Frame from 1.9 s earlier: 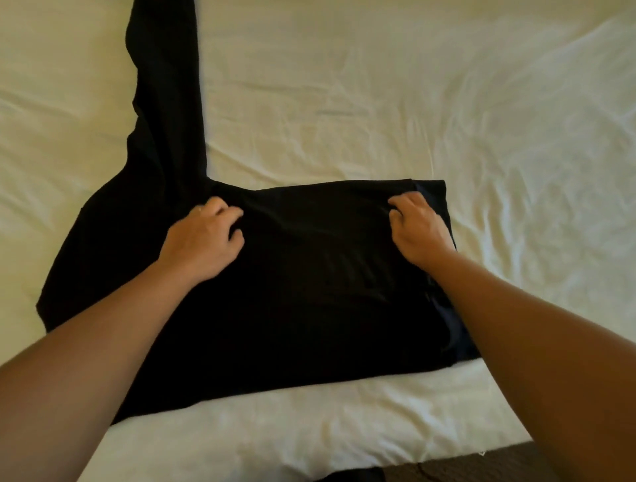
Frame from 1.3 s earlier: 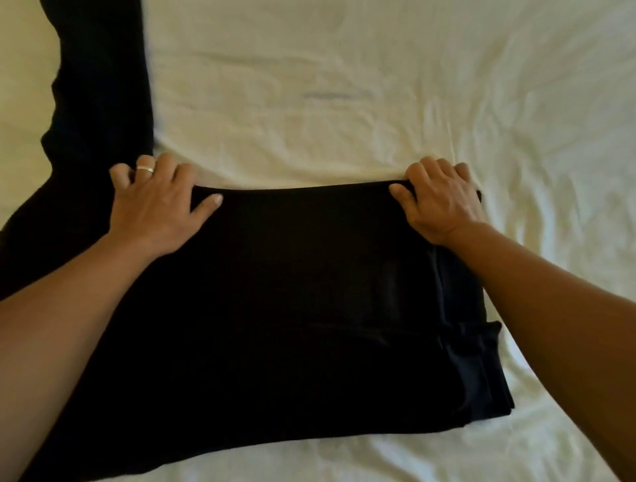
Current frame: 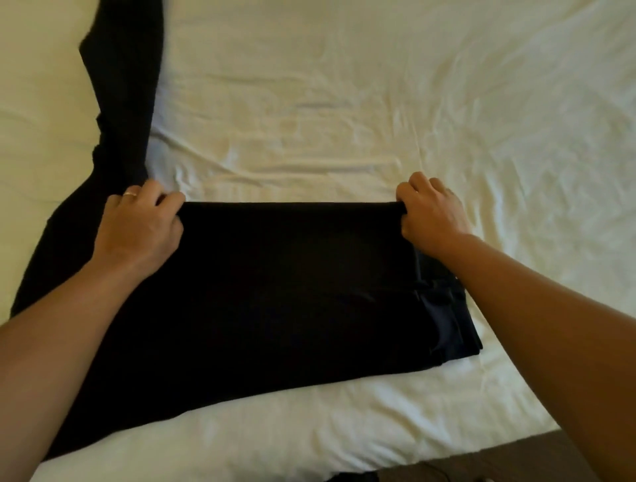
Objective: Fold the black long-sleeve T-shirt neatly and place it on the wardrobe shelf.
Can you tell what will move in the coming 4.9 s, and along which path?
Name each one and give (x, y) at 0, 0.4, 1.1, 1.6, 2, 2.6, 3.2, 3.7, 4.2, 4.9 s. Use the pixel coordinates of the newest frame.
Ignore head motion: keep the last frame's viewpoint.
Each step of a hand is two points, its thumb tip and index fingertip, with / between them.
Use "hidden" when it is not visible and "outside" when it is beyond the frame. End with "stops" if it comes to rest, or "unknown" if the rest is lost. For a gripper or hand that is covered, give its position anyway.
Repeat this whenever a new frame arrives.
black long-sleeve T-shirt: (234, 298) (232, 318) (235, 320) (239, 318) (243, 319) (243, 319) (258, 321) (220, 322) (219, 326) (231, 326)
left hand: (170, 211)/(169, 202) (181, 288)/(180, 286) (232, 239)/(218, 246) (229, 248)/(211, 235) (288, 295)/(273, 257) (278, 301)/(261, 261) (98, 394)/(82, 345) (89, 394)/(79, 343) (74, 397)/(71, 344) (52, 404)/(49, 357)
right hand: (414, 214)/(407, 201) (424, 276)/(417, 261) (382, 220)/(392, 240) (381, 215)/(395, 216) (310, 288)/(315, 247) (369, 273)/(390, 235) (129, 211)/(157, 209) (109, 340)/(129, 363) (98, 259)/(113, 245) (91, 313)/(111, 293)

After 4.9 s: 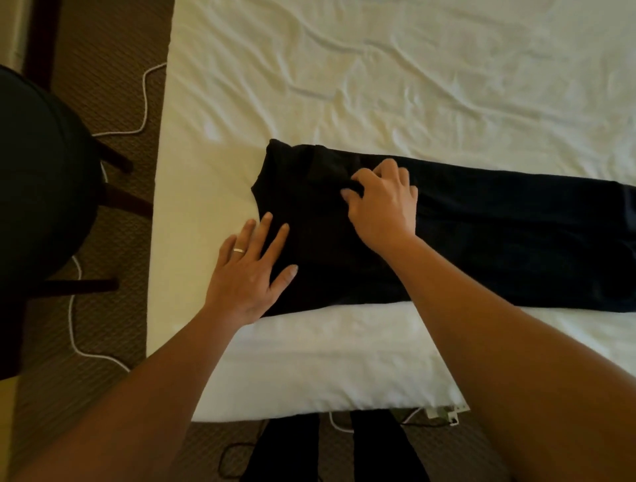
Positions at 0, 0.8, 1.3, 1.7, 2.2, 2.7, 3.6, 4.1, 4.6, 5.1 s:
black long-sleeve T-shirt: (442, 237) (450, 239) (444, 236) (427, 231) (426, 233) (420, 233) (434, 236) (444, 235) (460, 234) (459, 238)
left hand: (291, 264)/(280, 226) (289, 265)/(281, 229) (289, 260)/(281, 230) (285, 258)/(279, 232) (267, 156)/(259, 125) (256, 136)/(258, 118) (285, 213)/(266, 172) (292, 187)/(278, 206) (326, 217)/(308, 235) (345, 308)/(320, 300)
right hand: (347, 188)/(356, 178) (346, 243)/(357, 256) (313, 266)/(331, 274) (297, 196)/(311, 198) (358, 159)/(355, 152) (366, 149)/(376, 155) (312, 271)/(334, 275) (407, 220)/(410, 234) (402, 247)/(400, 265) (400, 279)/(396, 290)

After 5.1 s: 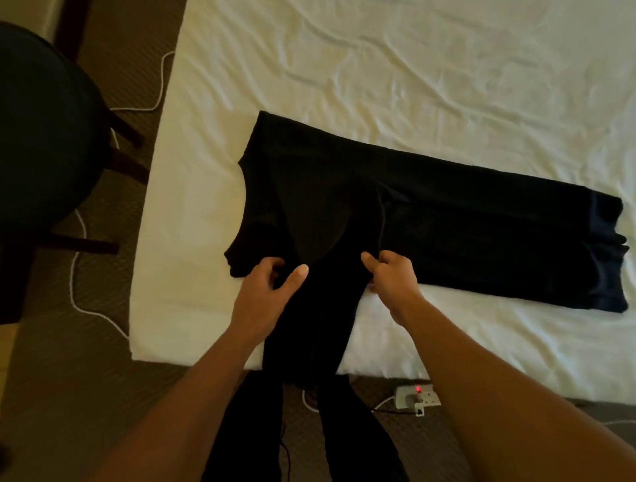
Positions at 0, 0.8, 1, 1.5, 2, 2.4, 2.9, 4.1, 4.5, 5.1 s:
black long-sleeve T-shirt: (422, 221) (416, 228) (414, 232) (419, 225) (415, 219) (400, 217) (406, 215) (430, 222) (428, 220) (438, 218)
left hand: (305, 267)/(290, 266) (300, 349)/(297, 367) (289, 280)/(283, 302) (288, 204)/(274, 219) (279, 124)/(265, 113) (269, 118)/(260, 114) (297, 180)/(298, 142) (315, 193)/(318, 161) (342, 196)/(333, 177) (382, 204)/(370, 179)
right hand: (366, 254)/(362, 265) (359, 327)/(362, 343) (370, 285)/(374, 297) (371, 218)/(379, 231) (381, 155)/(381, 150) (380, 152)/(384, 152) (332, 214)/(344, 178) (419, 193)/(416, 195) (399, 245)/(417, 258) (435, 227)/(450, 223)

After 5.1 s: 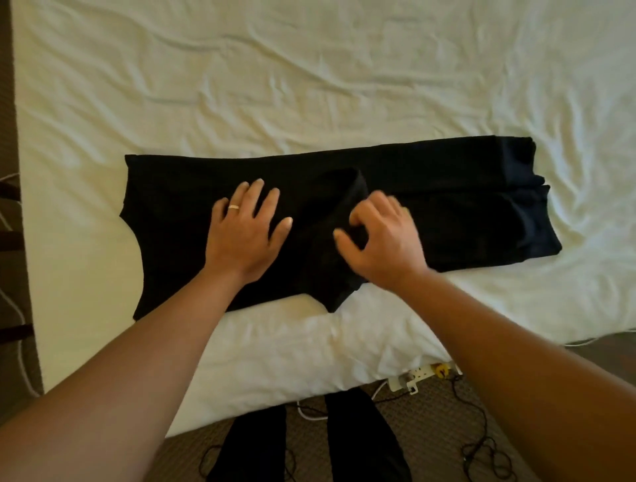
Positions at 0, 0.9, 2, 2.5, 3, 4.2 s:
left hand: (284, 217)/(270, 191) (298, 195)/(277, 181) (330, 172)/(305, 160) (348, 200)/(335, 166) (350, 209)/(338, 173) (218, 214)/(222, 182)
right hand: (337, 230)/(355, 219) (471, 133)/(458, 172) (516, 139)/(526, 125) (517, 149)/(529, 134) (450, 183)/(462, 152) (260, 214)/(266, 186)

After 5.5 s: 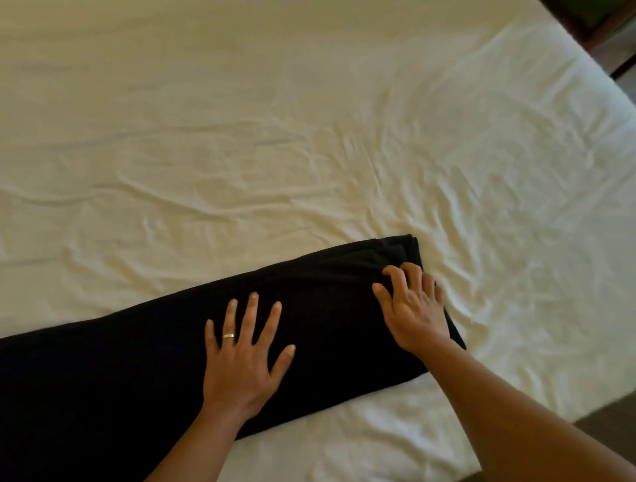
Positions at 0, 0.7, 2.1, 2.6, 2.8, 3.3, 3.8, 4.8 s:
black long-sleeve T-shirt: (234, 358) (234, 358) (223, 363) (218, 367) (210, 368) (211, 369) (207, 367) (225, 359)
left hand: (289, 348)/(272, 310) (290, 348)/(274, 309) (120, 330)/(118, 331) (89, 325)/(92, 343) (83, 328)/(85, 340) (52, 339)/(53, 350) (200, 347)/(182, 316) (293, 346)/(273, 307)
right hand: (378, 284)/(384, 272) (363, 305)/(371, 270) (205, 299)/(213, 288) (176, 300)/(183, 294) (109, 319)/(123, 316) (126, 317)/(139, 321) (232, 323)/(241, 283) (388, 288)/(400, 287)

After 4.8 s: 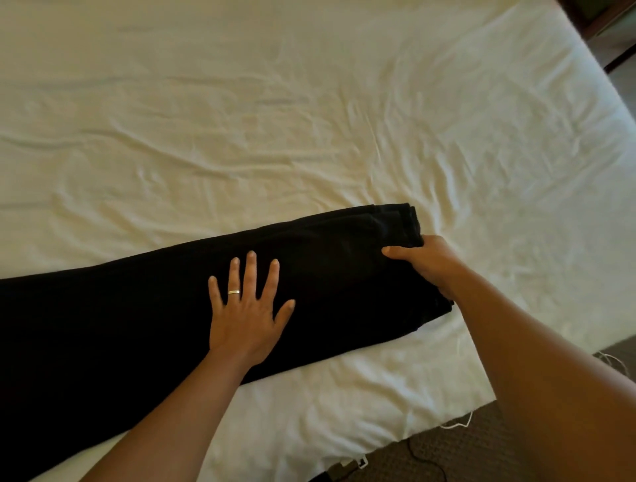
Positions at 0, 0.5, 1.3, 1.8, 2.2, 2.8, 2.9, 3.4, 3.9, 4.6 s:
black long-sleeve T-shirt: (224, 310) (123, 342) (31, 358) (88, 355) (104, 349) (82, 352) (82, 352) (80, 355) (71, 364) (101, 348)
left hand: (291, 301)/(271, 265) (118, 270)/(190, 274) outside outside outside/(2, 283) (64, 438)/(49, 425) (48, 463)/(33, 447) outside/(7, 452) (58, 355)/(39, 311) (38, 310)/(25, 264)
right hand: (384, 250)/(395, 251) (170, 268)/(184, 271) (85, 345)/(131, 282) (120, 297)/(146, 270) (164, 238)/(171, 255) (165, 389)/(176, 360) (190, 411)/(200, 379) (233, 388)/(221, 388) (111, 330)/(130, 287) (161, 266)/(171, 228)

